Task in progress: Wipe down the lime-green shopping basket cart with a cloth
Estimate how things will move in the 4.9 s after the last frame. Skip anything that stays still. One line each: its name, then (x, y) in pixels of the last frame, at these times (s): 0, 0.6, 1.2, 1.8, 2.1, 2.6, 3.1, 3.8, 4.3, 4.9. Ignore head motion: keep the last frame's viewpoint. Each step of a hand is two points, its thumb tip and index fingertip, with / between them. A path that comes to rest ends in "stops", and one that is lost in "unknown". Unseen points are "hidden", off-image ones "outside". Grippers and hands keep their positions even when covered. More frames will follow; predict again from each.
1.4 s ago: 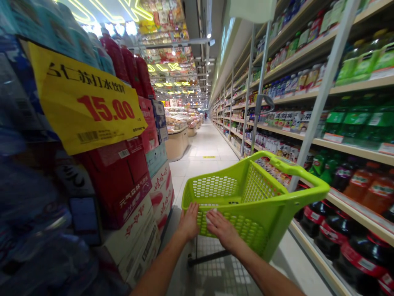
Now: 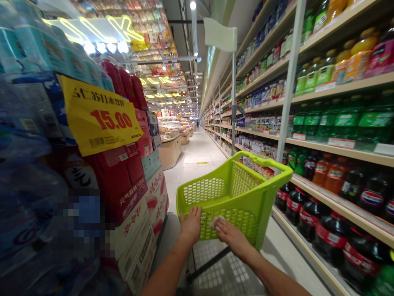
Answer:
lime-green shopping basket cart: (227, 203) (226, 202) (222, 204) (223, 207) (223, 207) (223, 207) (223, 207) (219, 205) (220, 206) (216, 208)
small whitish cloth: (215, 222) (214, 205) (227, 222) (227, 233) (224, 233) (214, 235) (204, 225) (228, 204) (238, 213) (248, 197)
left hand: (193, 222)/(200, 207) (196, 231)/(203, 209) (194, 232)/(202, 209) (222, 233)/(218, 235) (216, 237)/(213, 237) (215, 233)/(214, 229) (202, 217)/(208, 217) (192, 236)/(194, 211) (206, 233)/(209, 210) (203, 234)/(205, 210)
right hand: (217, 229)/(213, 226) (218, 216)/(213, 212) (227, 223)/(221, 221) (232, 224)/(227, 230) (229, 224)/(223, 225) (218, 249)/(215, 226) (209, 218)/(201, 210) (232, 219)/(223, 214) (243, 218)/(232, 214) (254, 206)/(245, 200)

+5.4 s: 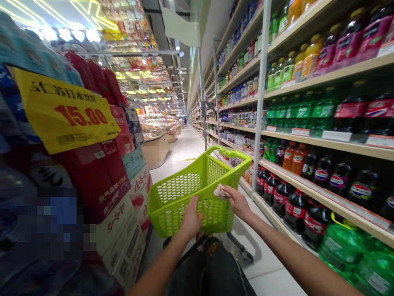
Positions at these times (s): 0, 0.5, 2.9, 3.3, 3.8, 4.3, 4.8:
lime-green shopping basket cart: (197, 197) (197, 196) (199, 195) (203, 194) (210, 194) stops
small whitish cloth: (220, 192) (213, 205) (203, 201) (192, 208) (180, 222) (200, 198) (216, 192)
left hand: (201, 213)/(198, 197) (207, 198)/(204, 202) (162, 221)/(165, 204) (161, 222)/(167, 206) (160, 219)/(165, 201) (168, 220)/(175, 202) (177, 219)/(183, 199)
right hand: (230, 199)/(222, 192) (217, 196)/(213, 191) (204, 204)/(195, 203) (190, 218)/(181, 217) (178, 232)/(171, 232) (204, 212)/(195, 208) (221, 204)/(212, 199)

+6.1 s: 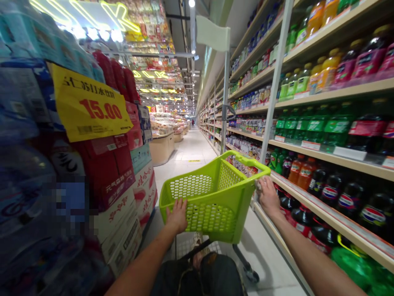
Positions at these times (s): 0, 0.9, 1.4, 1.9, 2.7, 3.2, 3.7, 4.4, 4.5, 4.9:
lime-green shopping basket cart: (211, 200) (209, 200) (211, 196) (214, 192) (216, 188) (215, 188) (210, 179) (202, 178) (203, 178) (197, 178)
small whitish cloth: (260, 184) (212, 189) (197, 194) (190, 196) (205, 188) (205, 191) (208, 185) (215, 195) (215, 199) (204, 194)
left hand: (180, 223)/(185, 201) (175, 223)/(177, 203) (169, 224)/(170, 204) (171, 224)/(170, 205) (173, 220)/(170, 202) (168, 220)/(171, 203) (183, 220)/(184, 203) (188, 207)/(194, 196) (190, 207)/(196, 197) (186, 206)/(191, 191)
right hand: (261, 191)/(256, 180) (216, 197)/(207, 193) (200, 203)/(192, 200) (194, 204)/(185, 200) (209, 196)/(200, 189) (211, 198)/(201, 190) (210, 191)/(203, 185) (218, 205)/(211, 195) (220, 210)/(212, 200) (209, 206)/(201, 198)

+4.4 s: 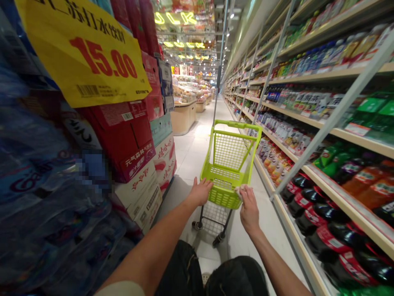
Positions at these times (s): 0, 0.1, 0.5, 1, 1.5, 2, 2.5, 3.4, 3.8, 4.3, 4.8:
lime-green shopping basket cart: (228, 167) (228, 166) (221, 165) (213, 165) (207, 164) (204, 165) (206, 165) stops
small whitish cloth: (241, 191) (239, 194) (228, 186) (217, 203) (224, 200) (224, 190) (215, 188) (208, 189) (223, 188) (215, 190) (222, 184)
left hand: (207, 196)/(215, 184) (209, 196)/(217, 185) (205, 193)/(212, 178) (200, 192)/(209, 181) (202, 200)/(210, 188) (198, 201)/(206, 190) (202, 201)/(210, 191) (189, 198)/(193, 189) stops
right hand: (243, 202)/(237, 190) (243, 207)/(236, 195) (231, 200)/(223, 191) (214, 208)/(207, 203) (228, 208)/(221, 200) (227, 204)/(220, 195) (219, 195)/(211, 187) (211, 196)/(204, 191) (221, 193)/(217, 187) (216, 194)/(211, 188) (227, 186)/(223, 176)

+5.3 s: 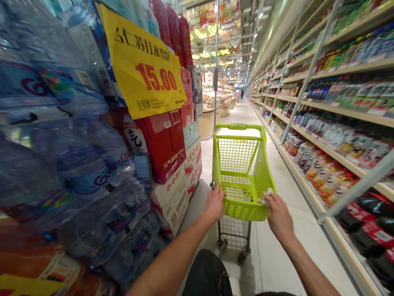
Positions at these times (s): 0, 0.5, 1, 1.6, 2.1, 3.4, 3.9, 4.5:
small whitish cloth: (266, 198) (265, 192) (254, 200) (238, 195) (232, 194) (233, 201) (230, 200) (235, 201)
left hand: (223, 204)/(226, 197) (217, 202)/(223, 195) (247, 201)/(252, 199) (234, 203)/(242, 202) (228, 201)/(235, 201) (226, 205)/(237, 200) (223, 202)/(235, 199) (231, 202)/(235, 199)
right hand: (267, 206)/(259, 198) (264, 203)/(256, 194) (259, 199)/(259, 189) (259, 205)/(259, 192) (259, 209)/(258, 194) (265, 212)/(262, 197) (266, 212)/(266, 197) (266, 211)/(261, 202)

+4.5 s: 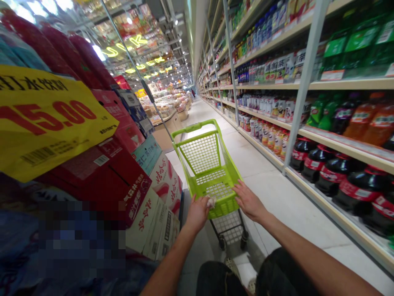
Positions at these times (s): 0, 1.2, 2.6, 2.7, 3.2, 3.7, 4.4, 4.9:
lime-green shopping basket cart: (206, 171) (230, 180) (229, 181) (229, 180) (228, 181) (230, 180) (226, 180) (222, 181)
small whitish cloth: (211, 202) (197, 177) (199, 175) (198, 175) (205, 180) (220, 183) (227, 182) (270, 176)
left hand: (207, 205)/(210, 200) (195, 185)/(201, 176) (198, 182)/(204, 172) (199, 182)/(204, 172) (204, 184)/(208, 175) (217, 188)/(223, 179) (225, 189)/(226, 173) (212, 187)/(209, 179)
right hand: (237, 197)/(232, 189) (251, 190)/(248, 186) (249, 191)/(242, 182) (249, 191)/(243, 181) (250, 191)/(243, 182) (253, 190)/(246, 181) (229, 192)/(225, 176) (275, 183)/(268, 172)

